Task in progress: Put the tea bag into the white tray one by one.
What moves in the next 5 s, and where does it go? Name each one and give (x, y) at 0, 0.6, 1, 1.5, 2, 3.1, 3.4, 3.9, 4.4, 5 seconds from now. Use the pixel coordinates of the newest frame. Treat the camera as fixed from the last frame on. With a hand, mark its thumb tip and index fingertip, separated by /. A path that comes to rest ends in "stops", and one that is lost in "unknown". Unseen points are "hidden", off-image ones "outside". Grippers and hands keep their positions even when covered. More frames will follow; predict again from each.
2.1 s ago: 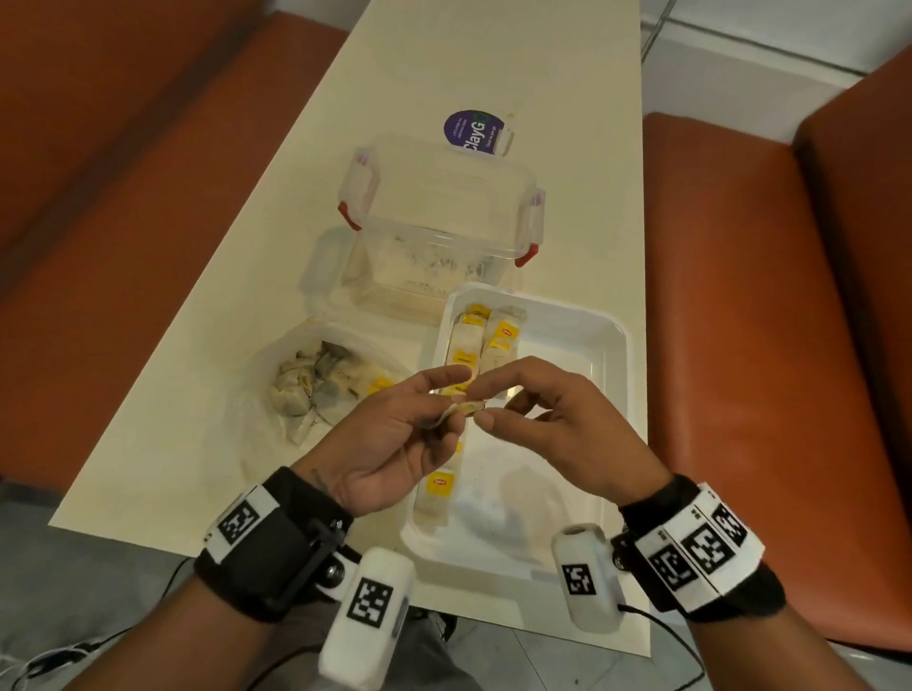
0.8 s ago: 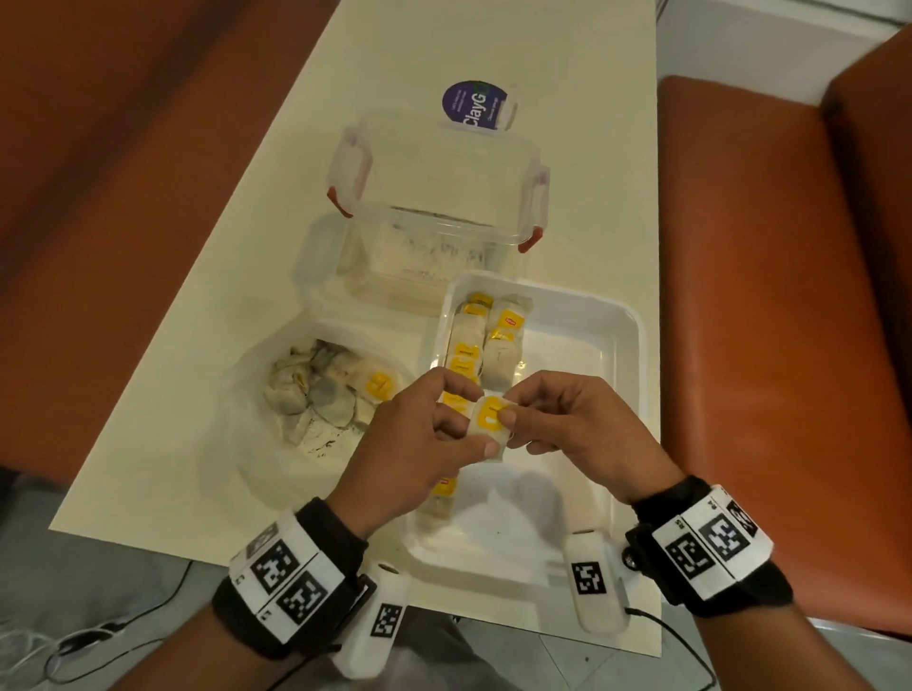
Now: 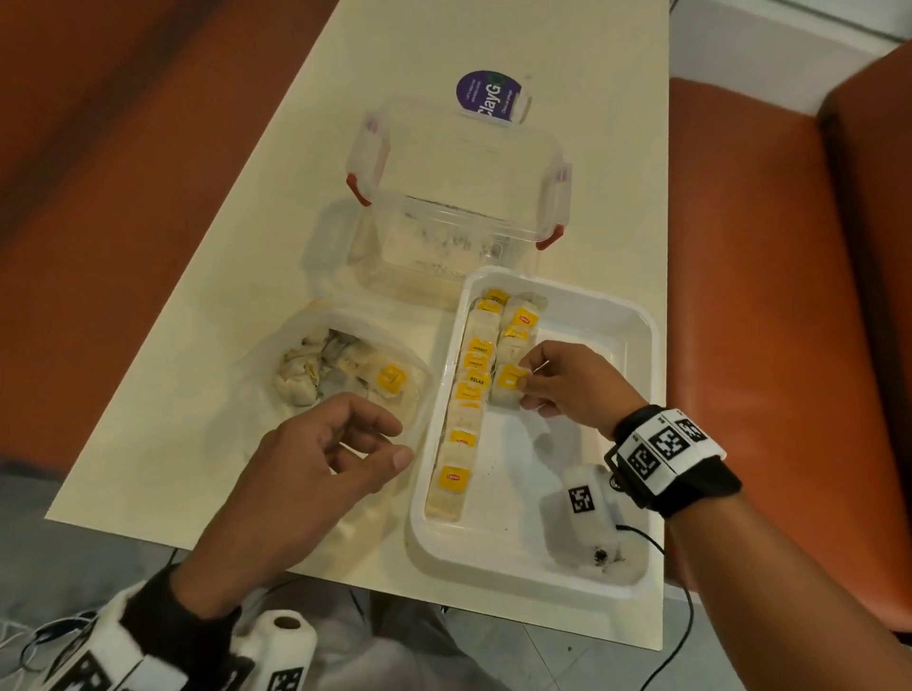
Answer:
tea bag with yellow tag: (509, 383) (507, 369) hidden hidden hidden (512, 362) stops
plain tea bag: hidden hidden hidden (351, 408) (345, 403) (535, 430) (567, 432) (565, 438) (550, 435) (505, 397)
clear plastic bag of tea bags: (339, 382) (339, 382) (339, 382) (341, 405) stops
left hand: (404, 459)/(400, 426) (339, 426)/(352, 393) (394, 405)/(398, 370) (342, 366)/(351, 358) (322, 365)/(350, 334) (493, 423)/(529, 390) (566, 433)/(570, 419) (561, 433)/(551, 437) (556, 459)/(545, 453) (445, 494)/(445, 475)
right hand: (520, 380)/(523, 377) (506, 361)/(527, 349) (400, 382)/(420, 367) (422, 368)/(430, 373) (418, 368)/(428, 360) (569, 436)/(552, 426) (578, 432)/(556, 423) (596, 427)/(581, 419) (570, 419)/(565, 418) (513, 384)/(518, 385)

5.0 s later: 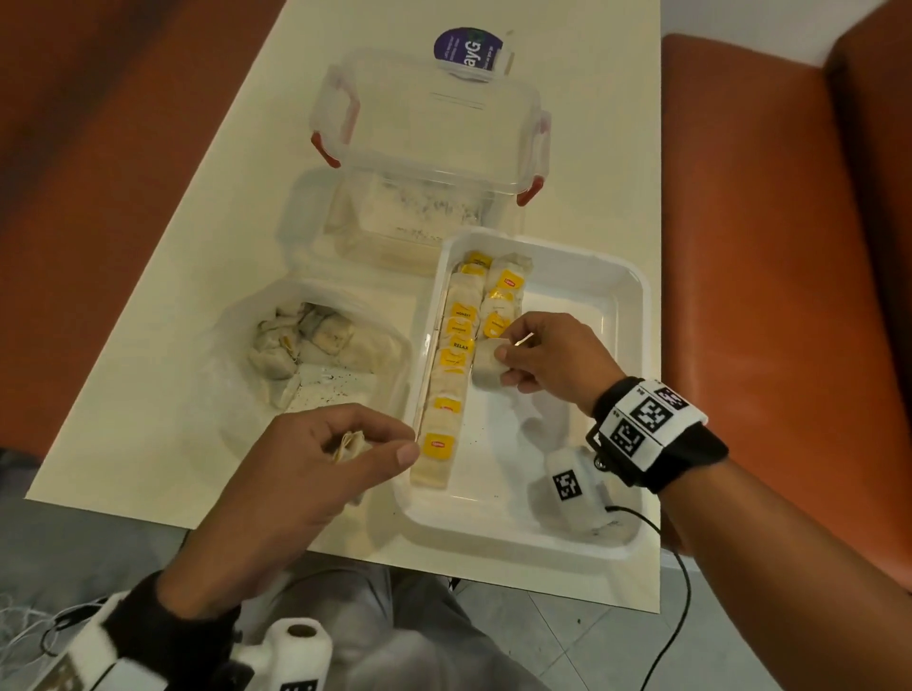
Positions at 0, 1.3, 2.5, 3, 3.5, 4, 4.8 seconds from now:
tea bag with yellow tag: hidden (420, 368) (513, 371) (516, 391) (506, 379) (490, 379) (489, 371)
left hand: (412, 450)/(416, 434) (428, 372)/(442, 338) (504, 363)/(491, 362) (511, 381)/(522, 317) (507, 406)/(497, 367) (417, 368)/(415, 363) (410, 378)/(411, 382)
right hand: (498, 348)/(503, 349) (502, 338)/(514, 335) (529, 352)/(520, 354) (522, 400)/(526, 353) (521, 373)/(511, 357) (495, 367)/(483, 358) (503, 364)/(499, 347)

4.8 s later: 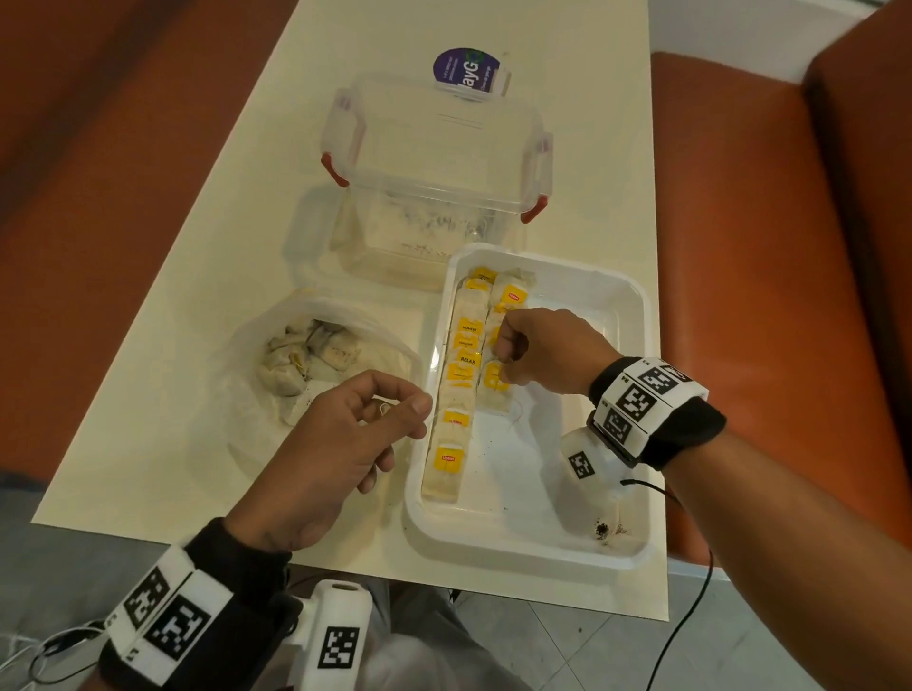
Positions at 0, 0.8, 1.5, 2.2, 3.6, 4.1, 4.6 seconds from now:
tea bag with yellow tag: (382, 410) (451, 412) (505, 389) (524, 388) (494, 395) (490, 394) hidden
left hand: (426, 396)/(424, 399) (459, 405)/(457, 342) (490, 380)/(495, 359) (535, 412)/(533, 346) (428, 408)/(429, 384) (391, 413)/(386, 398) (299, 477)/(327, 484)
right hand: (510, 377)/(505, 361) (488, 357)/(494, 353) (520, 391)/(522, 386) (536, 381)/(527, 378) (504, 384)/(501, 374) (499, 381)/(500, 367) (403, 394)/(398, 375)

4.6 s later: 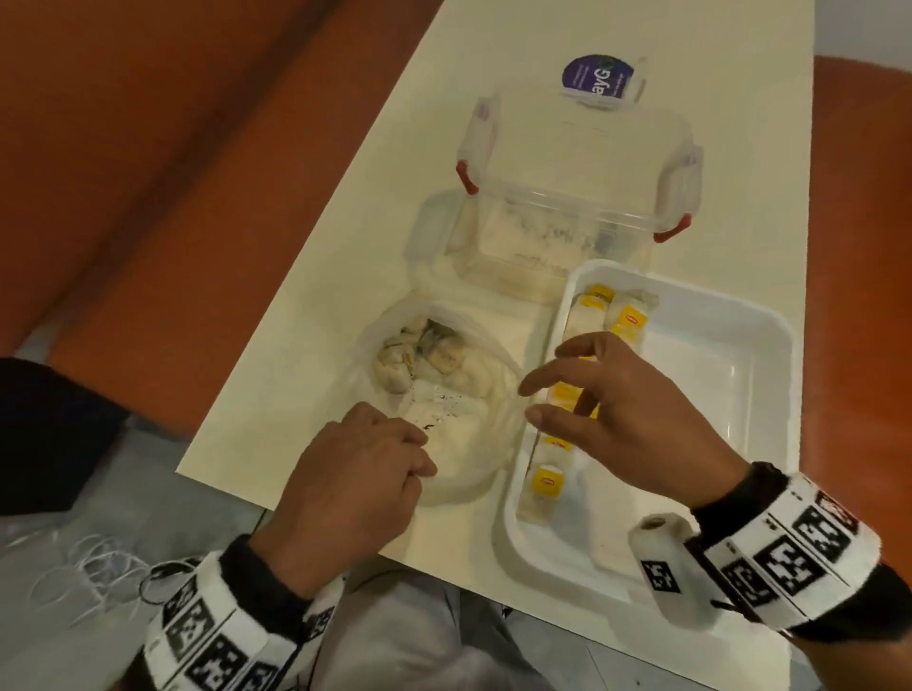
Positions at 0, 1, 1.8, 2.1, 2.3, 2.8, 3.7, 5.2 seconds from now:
tea bag with yellow tag: hidden hidden (400, 356) (416, 359) (414, 355) (416, 307) (490, 334) (666, 361)
tea bag with yellow tag: hidden hidden hidden hidden hidden (418, 344) (481, 371) (579, 416)
clear plastic bag of tea bags: (435, 392) (443, 393) (444, 398) (444, 400) (447, 400) (489, 410) stops
left hand: (409, 475)/(430, 486) (403, 389)/(415, 357) (403, 363)/(421, 336) (412, 353)/(407, 338) (407, 342)/(421, 327) (423, 301)/(435, 294) (465, 277)/(495, 312) (647, 361)/(637, 367)
right hand: (525, 412)/(517, 391) (497, 391)/(485, 355) (497, 395)/(488, 360) (500, 395)/(492, 361) (493, 397)/(489, 362) (435, 402)/(439, 347) (520, 353)/(534, 316) (700, 391)/(683, 343)

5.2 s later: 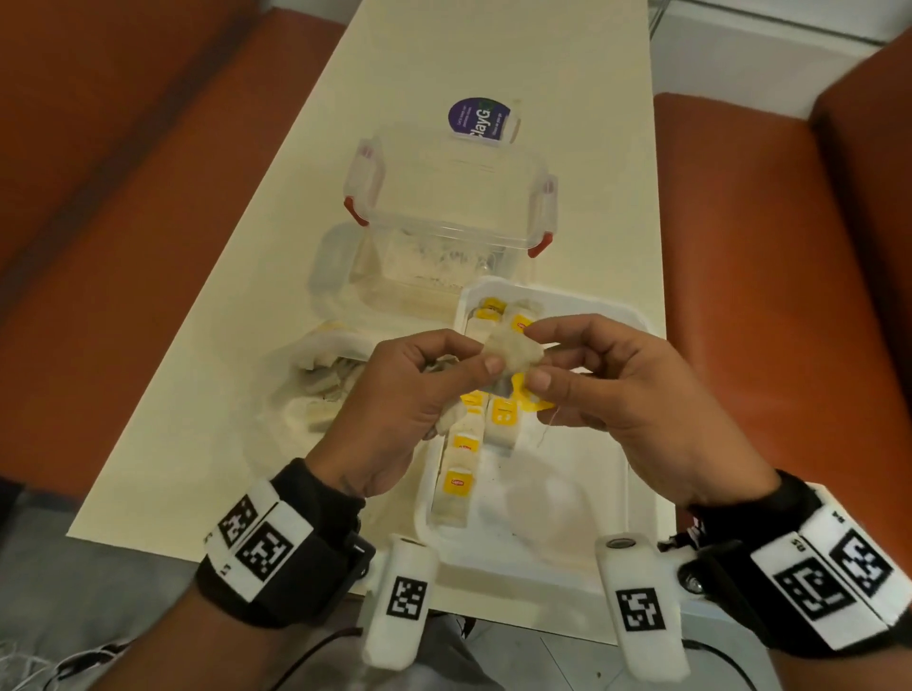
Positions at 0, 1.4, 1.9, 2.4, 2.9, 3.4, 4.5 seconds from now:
tea bag with yellow tag: (512, 356) (508, 472) (498, 458) (498, 444) stops
tea bag with yellow tag: (449, 413) (461, 464) (370, 477) (369, 473) (387, 454) (458, 437) (518, 402)
left hand: (499, 358)/(492, 364) (504, 476)/(502, 466) (423, 453)/(426, 442) (420, 449)/(424, 441) (423, 390)/(435, 395) (455, 375)/(477, 388) (512, 409)/(503, 409)
right hand: (535, 377)/(525, 340) (519, 461)/(519, 456) (502, 445)/(505, 439) (506, 429)/(507, 426) (491, 413)/(496, 409) (467, 439)/(477, 440) (517, 423)/(479, 381)

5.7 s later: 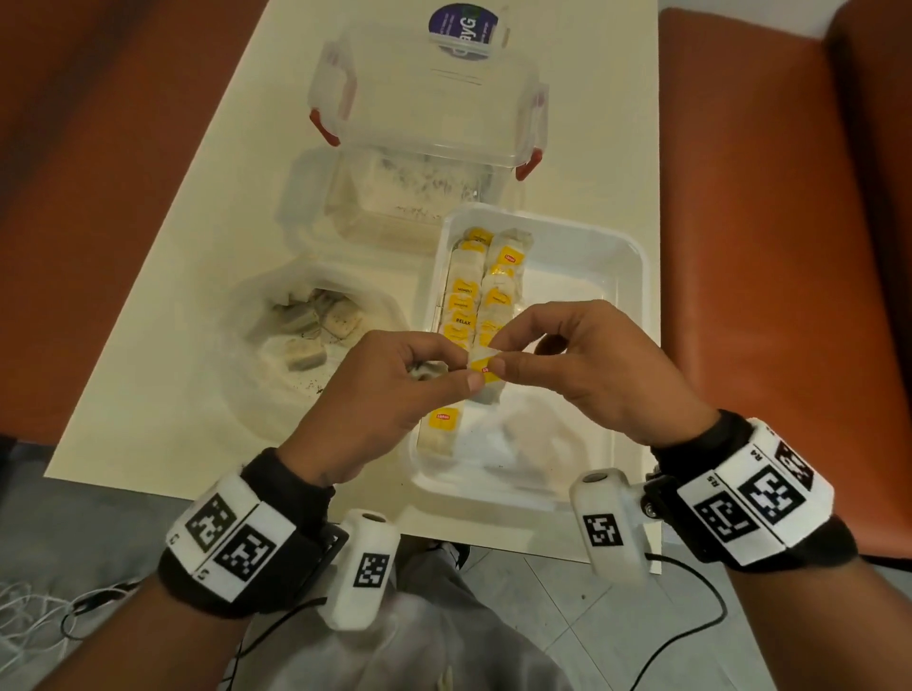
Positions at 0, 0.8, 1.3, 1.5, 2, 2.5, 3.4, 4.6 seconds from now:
tea bag with yellow tag: (484, 373) (483, 400) (483, 393) (481, 391) (482, 397) (482, 399) (482, 399) hidden
plain tea bag: (426, 370) (383, 369) (382, 363) (385, 361) (402, 360) (407, 367) (484, 357) (481, 411)
left hand: (482, 376)/(478, 374) (434, 366)/(430, 365) (425, 351)/(427, 360) (427, 348)/(430, 357) (403, 373)/(431, 337) (403, 369)/(427, 329) (428, 377)/(464, 323) (400, 388)/(397, 371)
right hand: (491, 360)/(494, 357) (487, 395)/(489, 384) (482, 381)/(492, 372) (481, 380)/(490, 371) (484, 376)/(492, 368) (477, 370)/(481, 358) (489, 356)/(486, 347) (479, 389)/(480, 383)

